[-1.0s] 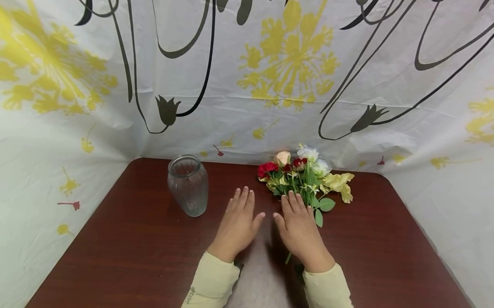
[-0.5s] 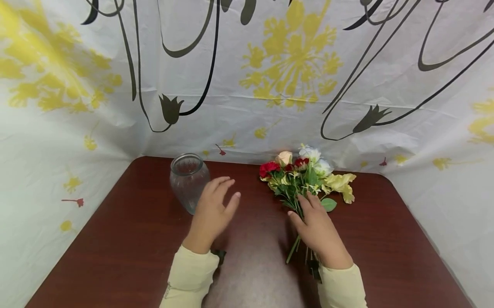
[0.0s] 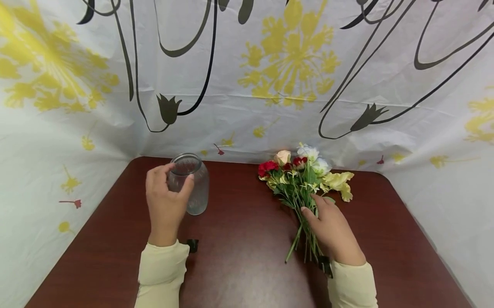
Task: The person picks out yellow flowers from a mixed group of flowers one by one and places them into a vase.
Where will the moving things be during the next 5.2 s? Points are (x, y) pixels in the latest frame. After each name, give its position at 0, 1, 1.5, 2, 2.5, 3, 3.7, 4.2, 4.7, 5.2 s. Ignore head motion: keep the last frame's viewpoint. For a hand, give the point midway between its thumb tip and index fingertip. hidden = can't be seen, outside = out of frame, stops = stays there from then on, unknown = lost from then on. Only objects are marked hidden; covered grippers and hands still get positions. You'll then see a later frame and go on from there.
clear glass vase: (191, 185) (194, 184) (203, 193) stops
left hand: (189, 170) (196, 174) (203, 184) stops
right hand: (311, 201) (316, 204) (312, 206) (308, 212) (310, 217) (304, 221) (304, 221) (306, 221) (307, 218) (308, 214)

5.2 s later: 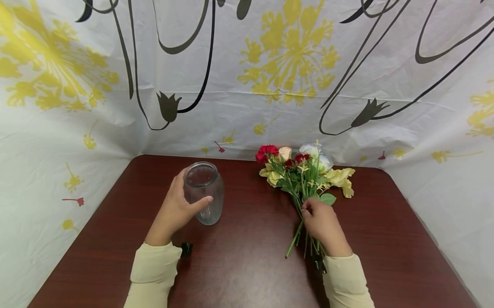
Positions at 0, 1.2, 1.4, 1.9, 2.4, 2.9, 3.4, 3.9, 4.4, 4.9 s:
red carnation stem: (282, 174) (310, 160) (325, 160) (357, 173) (374, 188) (373, 197) (382, 200) stops
right hand: (309, 210) (334, 200) (348, 200) (379, 212) (398, 221) (395, 220) (351, 207) (315, 213) (314, 221) (318, 219)

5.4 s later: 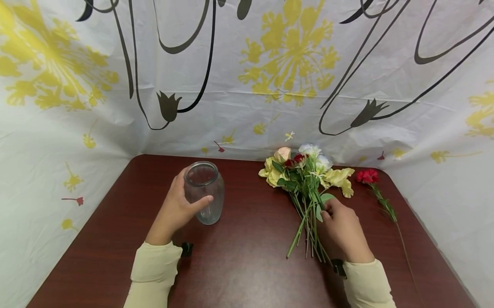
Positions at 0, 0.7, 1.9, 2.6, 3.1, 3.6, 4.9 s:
sprig of small cream flowers: (310, 180) (358, 180) (370, 201) (372, 206) stops
dark red leafy flower stem: (301, 172) (301, 172) (301, 172) (301, 172) (301, 172) (302, 175) (314, 165)
right hand: (329, 212) (373, 211) (383, 216) (323, 211) (310, 222) (314, 223) (330, 208)

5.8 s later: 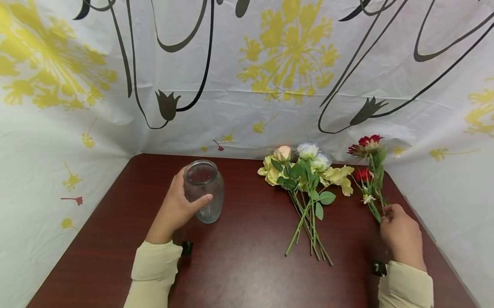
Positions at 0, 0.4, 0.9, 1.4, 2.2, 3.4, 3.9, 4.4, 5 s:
dark red leafy flower stem: (376, 169) (373, 182) (373, 188) stops
white rose stem: (310, 169) (310, 169) (310, 169) (310, 169) (310, 169) (307, 174) (311, 171) (333, 168) (386, 173)
right hand: (390, 213) (399, 223) (398, 221) (373, 209) (321, 209) (319, 218) (325, 214) (347, 209) (401, 219)

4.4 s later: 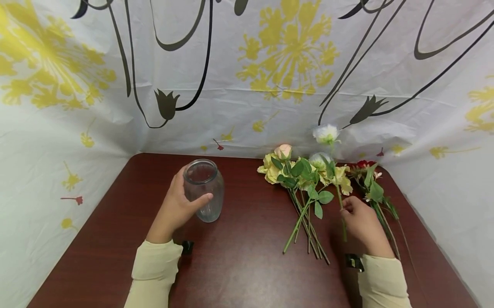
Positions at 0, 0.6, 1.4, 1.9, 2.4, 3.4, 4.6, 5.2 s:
white rose stem: (333, 167) (386, 172) (393, 195) stops
white rose with broad leaves: (313, 183) (313, 183) (313, 183) (313, 183) (313, 183) (314, 184) (317, 177) (326, 172)
right hand: (347, 208) (401, 217) (410, 228) (377, 209) (322, 206) (300, 222) (320, 201) (334, 203)

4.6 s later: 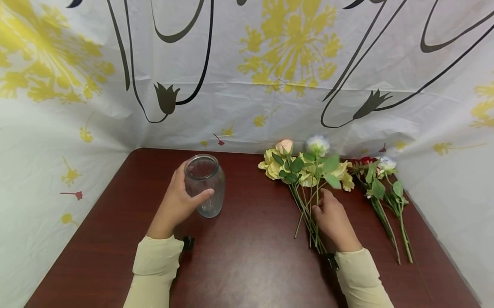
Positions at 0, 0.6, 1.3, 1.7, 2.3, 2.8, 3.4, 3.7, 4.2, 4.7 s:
white rose with broad leaves: (318, 173) (327, 168) (322, 175) (324, 175) (332, 170) (351, 164) (388, 174) (386, 179) stops
right hand: (322, 197) (335, 199) (341, 206) (343, 210) (346, 209) (364, 204) (405, 211) (406, 216) (396, 210) (339, 204)

